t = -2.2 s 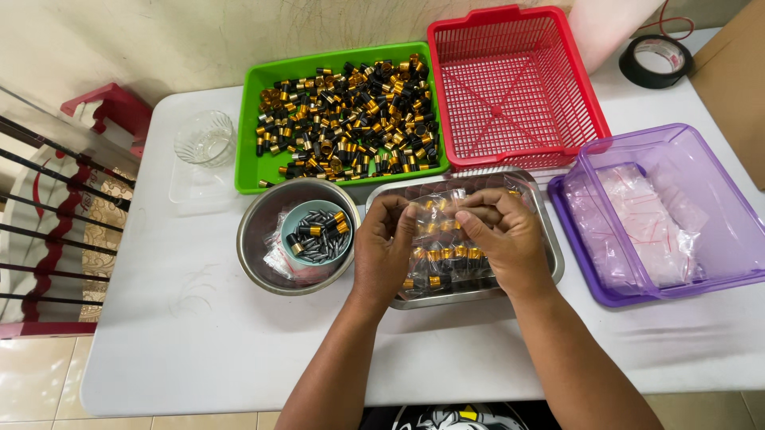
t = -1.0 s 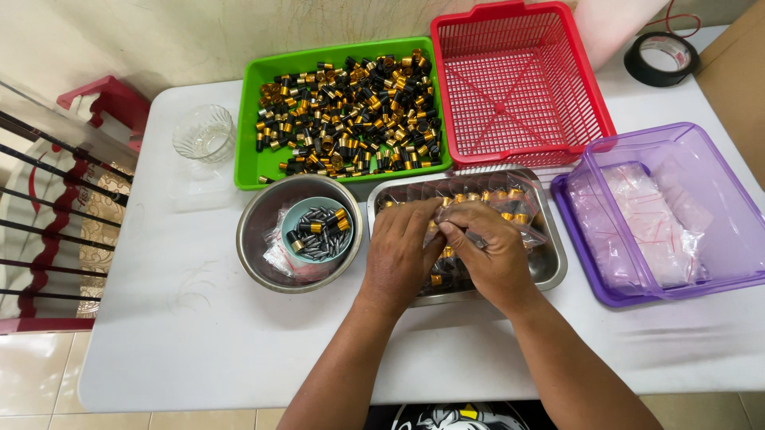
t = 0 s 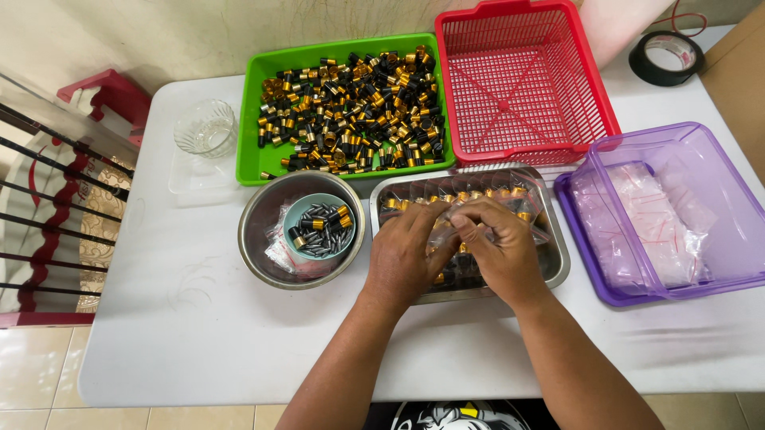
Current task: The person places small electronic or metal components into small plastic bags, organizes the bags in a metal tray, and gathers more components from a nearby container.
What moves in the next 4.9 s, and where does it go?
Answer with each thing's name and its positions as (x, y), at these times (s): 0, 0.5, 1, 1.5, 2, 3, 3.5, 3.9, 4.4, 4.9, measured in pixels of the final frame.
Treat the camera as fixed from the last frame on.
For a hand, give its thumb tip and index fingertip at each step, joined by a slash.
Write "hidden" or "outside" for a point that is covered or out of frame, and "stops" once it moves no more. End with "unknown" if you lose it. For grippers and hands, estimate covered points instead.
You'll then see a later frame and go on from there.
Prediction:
small clear zip bag: (443, 229) (453, 225) (444, 226) (442, 228) (448, 225) (433, 215) (435, 216) (434, 215) (436, 213) (436, 203)
black and gold cap: (296, 238) (296, 238) (296, 238) hidden hidden (465, 180) (453, 192) (439, 201) (442, 199) (430, 198)
left hand: (459, 233)/(448, 204) (459, 230)/(448, 207) (440, 218)/(410, 215) (462, 227)/(449, 203) (465, 229)/(452, 202) (444, 215)/(425, 191) (448, 223)/(430, 189) (446, 224)/(434, 192) (449, 226)/(433, 189) (425, 204)/(414, 179)
right hand: (455, 212)/(445, 222) (493, 204)/(468, 208) (402, 240)/(403, 224) (303, 239)/(298, 240) (298, 232)/(292, 217) (474, 185)/(467, 168) (464, 192)/(468, 182) (447, 200)/(451, 198) (447, 204)/(441, 211) (460, 198)/(449, 199)

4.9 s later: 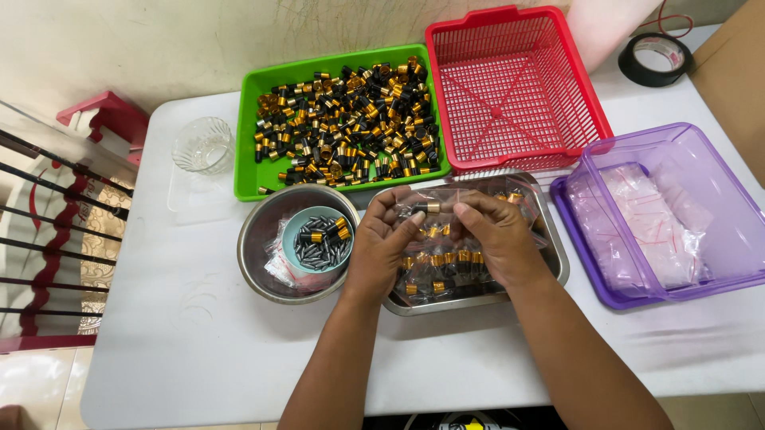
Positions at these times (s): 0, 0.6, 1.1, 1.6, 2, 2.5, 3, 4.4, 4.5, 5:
small clear zip bag: (433, 213) (438, 209) (438, 217) (436, 220) (429, 220) (428, 225) (434, 235) stops
left hand: (422, 213)/(410, 189) (420, 210)/(417, 198) (432, 221)/(429, 213) (444, 230)/(437, 214) (442, 231)/(431, 209) (432, 219)/(429, 209) (435, 222)/(434, 221) (424, 218)/(425, 225) (433, 223)/(432, 229) (417, 216)/(419, 223)
right hand: (456, 207)/(445, 208) (465, 202)/(452, 203) (451, 211)/(439, 215) (451, 209)/(439, 217) (441, 220)/(434, 221) (431, 229)/(426, 223) (434, 228)/(433, 221) (438, 231)/(440, 235) (436, 232)/(438, 235) (443, 232)/(440, 237)

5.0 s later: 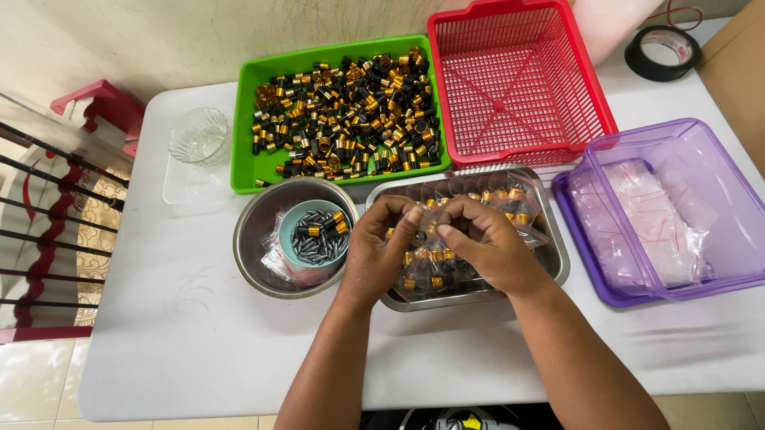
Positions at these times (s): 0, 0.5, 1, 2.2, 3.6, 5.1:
small clear zip bag: (428, 229) (426, 227) (441, 211) (427, 199) (468, 272) (464, 275)
left hand: (415, 212)/(417, 219) (416, 211)/(418, 218) (448, 232)/(444, 221) (439, 222)/(434, 205) (421, 213)/(418, 197) (464, 258)/(464, 245)
right hand: (441, 228)/(438, 233) (440, 224)/(435, 222) (459, 207)/(450, 209) (440, 216)/(433, 208) (469, 276)/(459, 271) (465, 277)/(468, 279)

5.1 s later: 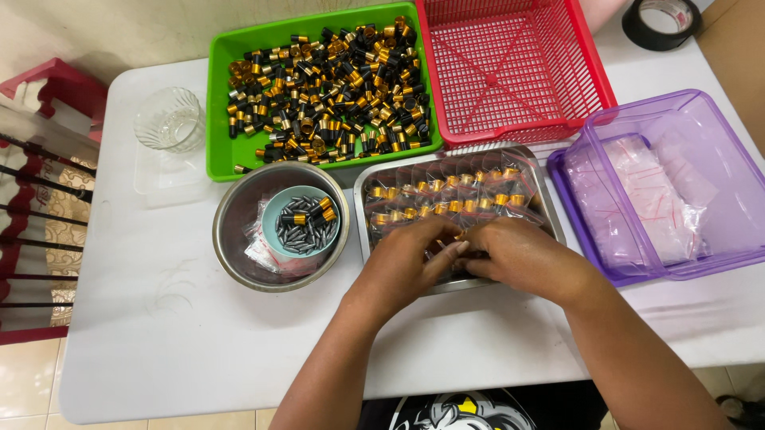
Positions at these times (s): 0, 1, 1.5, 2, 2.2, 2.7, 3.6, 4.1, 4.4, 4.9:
left hand: (460, 244)/(459, 231) (452, 238)/(448, 229) (449, 224)/(451, 218) (445, 223)/(449, 216) (358, 204)/(360, 194) (259, 245)/(249, 227) (264, 228)/(258, 230) (260, 225)/(259, 229) (261, 224)/(258, 226) (246, 207)/(247, 214)
right hand: (460, 263)/(463, 264) (453, 262)/(460, 264) (469, 193)/(475, 211) (469, 206)/(480, 216) (473, 204)/(484, 214) (472, 204)/(481, 214) (468, 206)/(476, 214) (466, 209)/(472, 214) stops

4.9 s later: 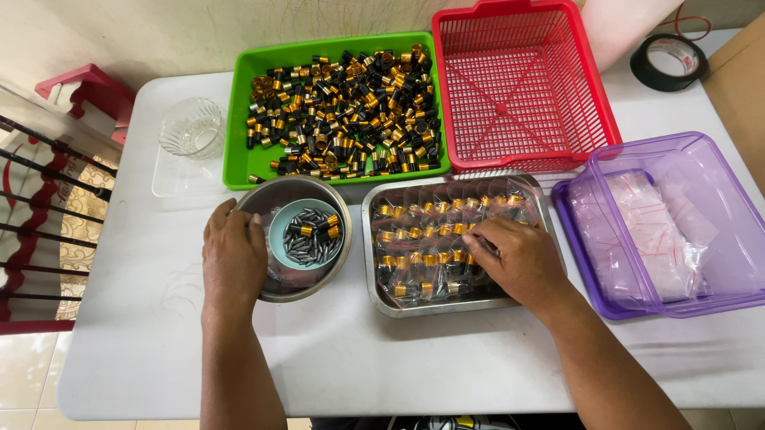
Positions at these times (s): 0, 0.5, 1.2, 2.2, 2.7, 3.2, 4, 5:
small clear zip bag: (264, 229) (264, 207) (436, 221) (439, 217) (442, 227) (445, 238) (431, 225) (427, 222)
left hand: (255, 217)/(255, 223) (248, 196)/(248, 203) (431, 223)/(426, 208) (416, 217)/(415, 219) (427, 221)/(423, 206) (457, 263)/(452, 231) (434, 238)/(423, 201) (394, 207)/(399, 207)
right hand: (467, 236)/(471, 239) (473, 227)/(478, 234) (444, 212)/(433, 216) (464, 207)/(455, 215) (460, 200)/(468, 237) (461, 209)/(466, 256) (436, 237)/(450, 212) (453, 211)/(446, 220)

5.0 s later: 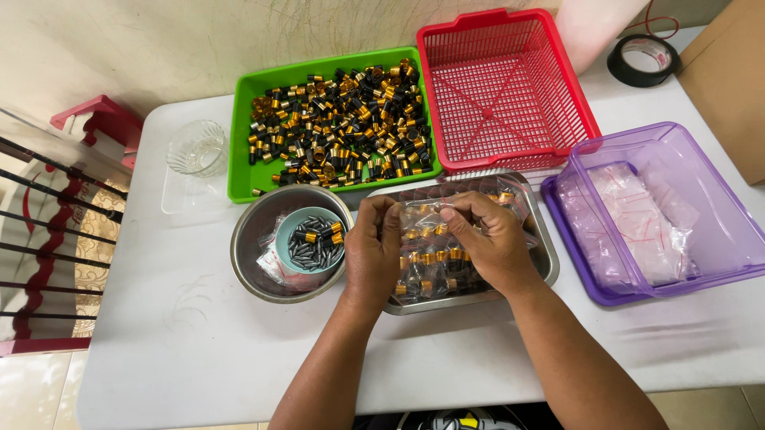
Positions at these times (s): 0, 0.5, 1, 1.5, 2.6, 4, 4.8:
small clear zip bag: (422, 220) (422, 230) (422, 226) (429, 230) (428, 238) (427, 236) (432, 225)
black and gold cap: (306, 238) (306, 238) (306, 238) (306, 238) hidden (432, 229) (437, 230)
left hand: (390, 209)/(395, 209) (430, 232)/(418, 187) (432, 233)/(422, 207) (436, 230)/(422, 210) (446, 235)/(426, 216) (435, 243)/(429, 213) (432, 228)/(423, 208)
right hand: (445, 207)/(439, 216) (427, 220)/(421, 219) (426, 223)/(417, 222) (447, 209)/(435, 205) (294, 241)/(288, 233) (422, 241)/(432, 231) (448, 230)/(441, 230)

